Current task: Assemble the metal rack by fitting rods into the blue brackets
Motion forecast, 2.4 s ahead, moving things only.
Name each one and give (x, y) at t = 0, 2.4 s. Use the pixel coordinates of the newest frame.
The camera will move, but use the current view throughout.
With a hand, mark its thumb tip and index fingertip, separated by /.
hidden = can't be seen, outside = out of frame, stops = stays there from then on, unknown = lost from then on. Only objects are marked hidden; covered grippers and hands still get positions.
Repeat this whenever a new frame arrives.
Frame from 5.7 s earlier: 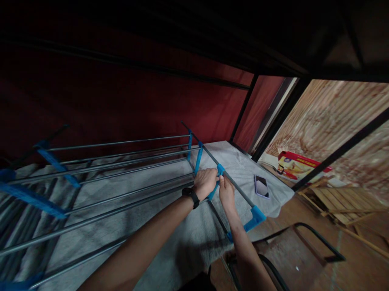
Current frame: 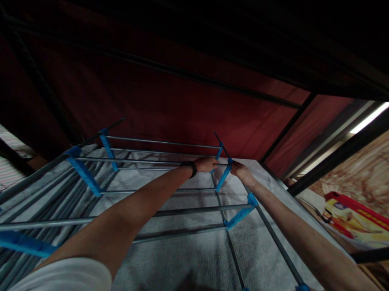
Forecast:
metal rack with blue brackets: (163, 184) (163, 196)

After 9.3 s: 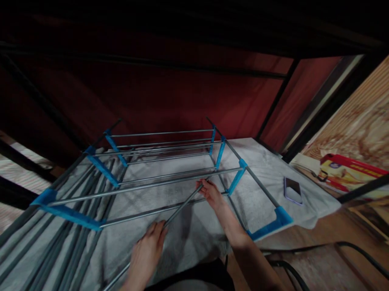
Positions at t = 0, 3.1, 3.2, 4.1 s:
metal rack with blue brackets: (167, 174) (175, 180) (175, 179) (177, 177)
gray metal rod: (161, 229) (170, 168) (171, 168) (166, 169)
left hand: (161, 232)/(166, 224) (183, 169)/(189, 165) (180, 168)/(186, 164) (115, 180)/(113, 175)
right hand: (202, 180)/(201, 181) (216, 167)/(218, 161) (203, 173)/(203, 164) (116, 178)/(112, 175)

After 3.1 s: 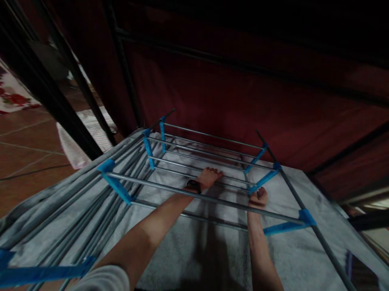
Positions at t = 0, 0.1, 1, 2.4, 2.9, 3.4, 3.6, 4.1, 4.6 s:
left hand: (216, 178)/(223, 175) (214, 176)/(221, 174) (155, 162)/(155, 157) (151, 156)/(154, 161) (152, 159)/(155, 159) stops
right hand: (254, 192)/(258, 186) (239, 193)/(242, 183) (157, 162)/(155, 157) (148, 157)/(155, 161) (150, 160)/(153, 159) (149, 160)/(153, 159) (149, 159)/(153, 159) (151, 159)/(152, 161) (153, 160)/(152, 161)

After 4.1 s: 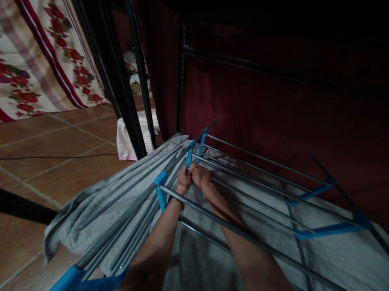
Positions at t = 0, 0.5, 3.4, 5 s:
left hand: (192, 170)/(192, 168) (192, 171)/(191, 169) (191, 173)/(192, 169) (190, 152)/(194, 157)
right hand: (190, 169)/(190, 170) (191, 171)/(189, 170) (193, 175)/(192, 173) (204, 158)/(203, 158)

